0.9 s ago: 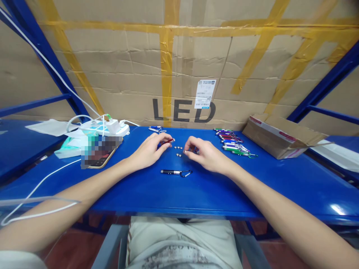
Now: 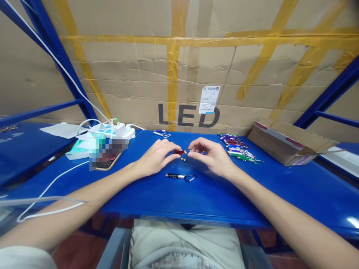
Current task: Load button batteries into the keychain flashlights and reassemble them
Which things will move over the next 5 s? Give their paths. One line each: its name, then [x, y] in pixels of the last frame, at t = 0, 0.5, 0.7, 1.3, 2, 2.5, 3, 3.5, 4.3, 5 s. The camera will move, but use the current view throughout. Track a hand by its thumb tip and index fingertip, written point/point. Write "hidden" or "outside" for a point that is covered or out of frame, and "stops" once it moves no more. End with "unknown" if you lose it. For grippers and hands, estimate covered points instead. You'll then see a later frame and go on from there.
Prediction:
right hand: [187, 154]/[189, 151] [187, 155]/[187, 155] [187, 156]/[187, 156] [192, 148]/[189, 150] [188, 160]/[186, 161] [186, 162]/[183, 164] [186, 162]/[187, 166] [189, 155]/[190, 156] [186, 154]/[187, 154] [184, 157]/[187, 157]

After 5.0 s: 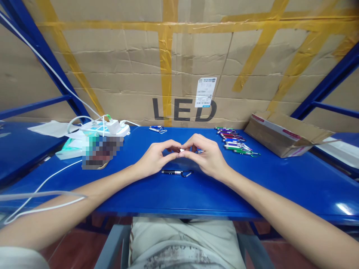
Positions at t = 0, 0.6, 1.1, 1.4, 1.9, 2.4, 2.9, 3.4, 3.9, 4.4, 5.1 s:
red flashlight body: [177, 149] [175, 146] [174, 145] [175, 144] [175, 145] [175, 147] [176, 148] [175, 147] [172, 145] stops
silver button battery: [181, 155] [181, 155] [180, 155] [181, 152] [182, 146] [180, 147] hidden hidden hidden hidden hidden
left hand: [181, 154]/[183, 151] [178, 149]/[178, 146] [177, 149]/[177, 146] [176, 149]/[176, 146] [177, 150]/[178, 147] [179, 152]/[179, 149] [179, 152]/[180, 149] [178, 150]/[180, 148] [176, 149]/[177, 146] stops
right hand: [179, 153]/[183, 152] [183, 152]/[180, 151] [181, 156]/[181, 157] [183, 156]/[185, 158] [185, 148]/[183, 146] [183, 150]/[180, 149] [180, 151]/[182, 151] [187, 142]/[186, 145] [182, 153]/[178, 150] [182, 155]/[176, 155] [185, 151]/[185, 153]

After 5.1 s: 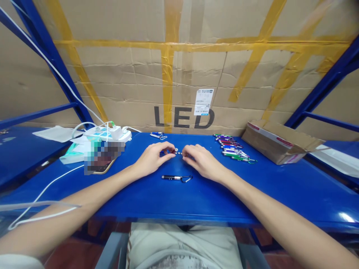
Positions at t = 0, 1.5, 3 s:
left hand: [175, 154]/[175, 151] [181, 158]/[182, 156] [177, 155]/[178, 152]
right hand: [185, 157]/[184, 159] [179, 157]/[183, 158] [194, 152]/[195, 155]

